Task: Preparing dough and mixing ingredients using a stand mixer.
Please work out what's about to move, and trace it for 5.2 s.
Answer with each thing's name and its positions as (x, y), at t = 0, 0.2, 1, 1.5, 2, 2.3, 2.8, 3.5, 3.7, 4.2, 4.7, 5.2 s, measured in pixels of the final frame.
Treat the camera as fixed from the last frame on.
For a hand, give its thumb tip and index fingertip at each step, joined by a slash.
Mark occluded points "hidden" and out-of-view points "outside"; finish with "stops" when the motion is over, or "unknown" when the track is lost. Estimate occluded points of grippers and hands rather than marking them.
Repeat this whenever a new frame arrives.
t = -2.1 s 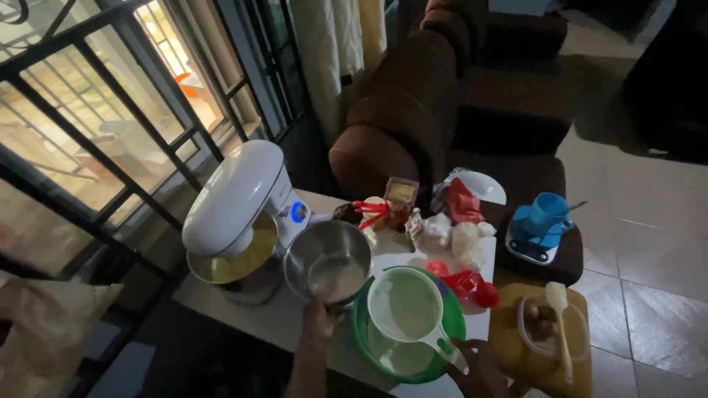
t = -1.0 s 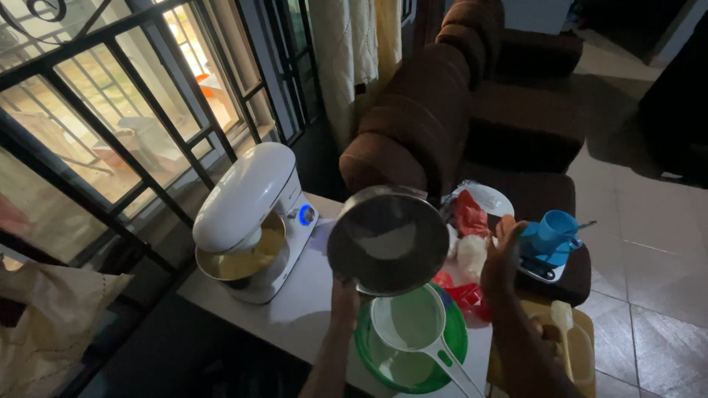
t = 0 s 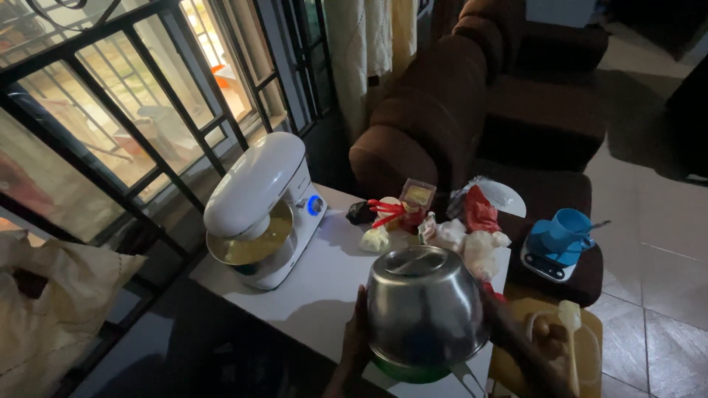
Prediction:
stainless steel bowl: (425, 306) (425, 312) (422, 318) (404, 246) (404, 246) (421, 253) (420, 245) (399, 230) (395, 225) (366, 227) (383, 237) (426, 274)
left hand: (384, 325)/(357, 289) (386, 322)/(359, 289) (363, 310)/(358, 289) (364, 263)/(365, 257) (368, 276)/(359, 256) (374, 277)/(362, 252) (369, 276)/(348, 247) (361, 268)/(329, 243) (361, 264)/(327, 239) (343, 265)/(332, 251) (359, 275)/(353, 261) (376, 307)/(374, 275)
right hand: (483, 286)/(472, 296) (487, 287)/(470, 287) (504, 267)/(469, 260) (498, 263)/(464, 252) (495, 275)/(493, 258) (435, 264)/(434, 251) (413, 275)/(409, 262) (413, 291)/(404, 280) (410, 312)/(401, 310) (430, 326)/(433, 315) (444, 313)/(458, 286) (486, 311)/(489, 304)

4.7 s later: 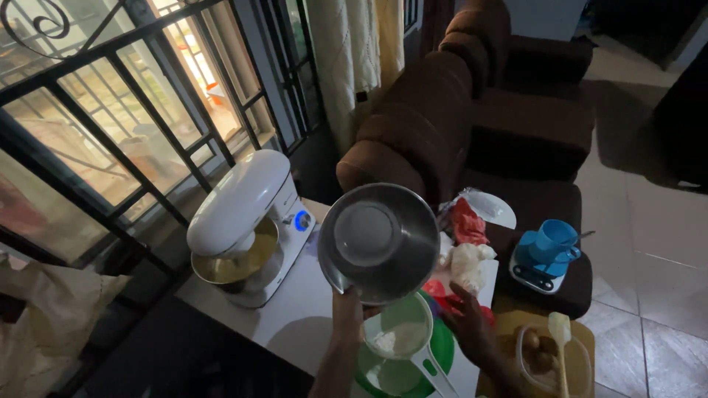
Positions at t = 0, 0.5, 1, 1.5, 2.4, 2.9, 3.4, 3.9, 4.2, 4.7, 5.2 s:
stainless steel bowl: (378, 243) (421, 277) (519, 313) outside outside outside outside outside outside outside outside
left hand: (357, 281)/(350, 269) (376, 312)/(371, 280) (465, 323)/(448, 296) (524, 324)/(535, 328) outside outside outside outside outside outside outside
right hand: (441, 314)/(452, 286) (480, 309)/(483, 302) (573, 368)/(563, 366) outside outside outside outside outside outside outside unknown

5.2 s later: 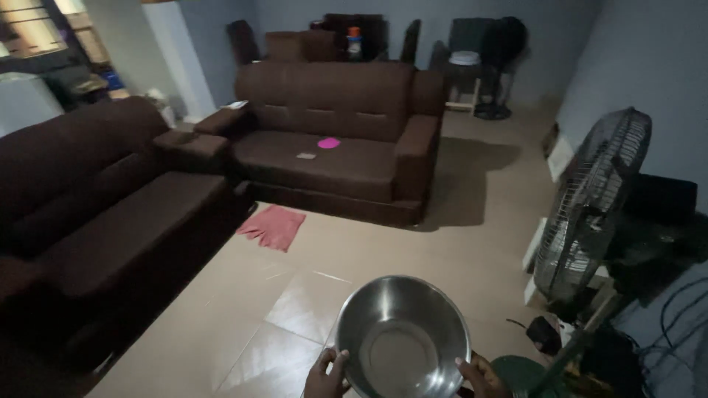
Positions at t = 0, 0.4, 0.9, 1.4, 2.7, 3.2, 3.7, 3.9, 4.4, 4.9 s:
stainless steel bowl: (403, 339) (408, 303) (432, 214) (450, 157) (465, 121) (469, 104) (468, 104) (465, 96) (441, 94) (417, 84)
left hand: (346, 351)/(341, 365) (354, 301)/(355, 294) (390, 203)/(392, 200) (416, 150)/(415, 150) (437, 116)/(433, 122) (444, 100)/(438, 108) (446, 98)/(441, 104) (444, 91)/(440, 96) (422, 90)/(417, 96) (401, 84)/(396, 90)

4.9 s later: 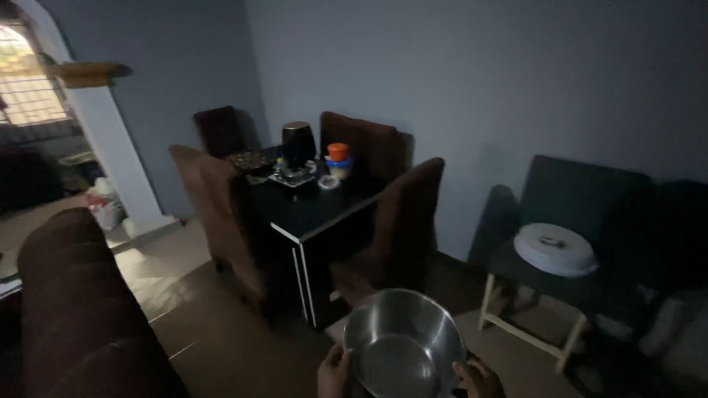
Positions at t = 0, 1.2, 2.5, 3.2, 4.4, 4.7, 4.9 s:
stainless steel bowl: (403, 346) (351, 267) (327, 257) (329, 262) (317, 222) hidden hidden
left hand: (347, 347)/(340, 350) (313, 276)/(310, 280) (299, 274)/(298, 282) (302, 278)/(287, 283) (239, 307)/(202, 318) (233, 337)/(193, 365) (233, 373)/outside
right hand: (455, 374)/(454, 351) (383, 273)/(385, 282) (353, 262)/(358, 274) (347, 261)/(352, 264) (233, 305)/(220, 274) (213, 332)/(186, 307) (216, 362)/(180, 340)

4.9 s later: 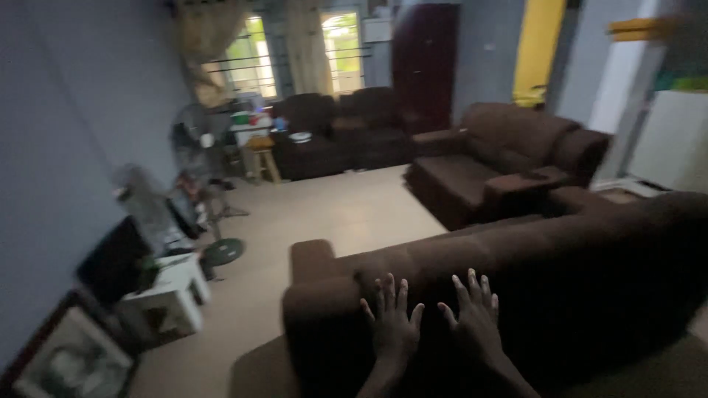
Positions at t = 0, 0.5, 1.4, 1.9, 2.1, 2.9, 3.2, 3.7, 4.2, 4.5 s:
left hand: (421, 307)/(400, 281) (307, 296)/(291, 277) (252, 238)/(236, 226) (241, 219)/(228, 211) (236, 212)/(226, 205) (244, 168)/(234, 163) (243, 157)/(234, 154) (242, 150)/(232, 148) (240, 137)/(231, 136) (244, 125)/(236, 125)
right hand: (441, 306)/(458, 277) (327, 296)/(333, 265) (257, 241)/(260, 219) (246, 223)/(254, 205) (241, 216)/(251, 199) (248, 172)/(255, 160) (247, 160)/(253, 148) (244, 153)/(252, 143) (248, 145)/(257, 136) (251, 134)/(258, 125)

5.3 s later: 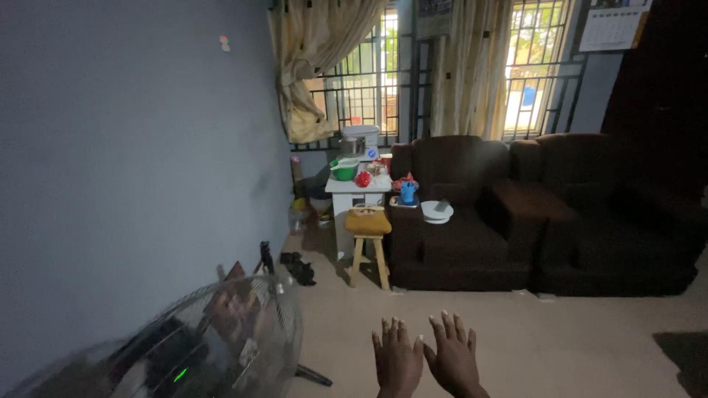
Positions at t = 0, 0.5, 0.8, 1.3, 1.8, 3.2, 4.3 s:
white plastic sieve: (346, 166) (346, 166) (346, 166) (346, 166) (346, 166) (346, 166) (434, 212)
left hand: (421, 337)/(398, 323) (412, 277)/(395, 268) (410, 252)/(394, 247) (403, 231)/(387, 231) (396, 232)/(380, 230) (402, 218)/(397, 216) (383, 203)/(391, 212)
right hand: (425, 344)/(435, 318) (415, 289)/(426, 269) (412, 259)/(421, 243) (407, 240)/(414, 225) (404, 240)/(411, 226) (403, 235)/(401, 231) (415, 214)/(426, 224)

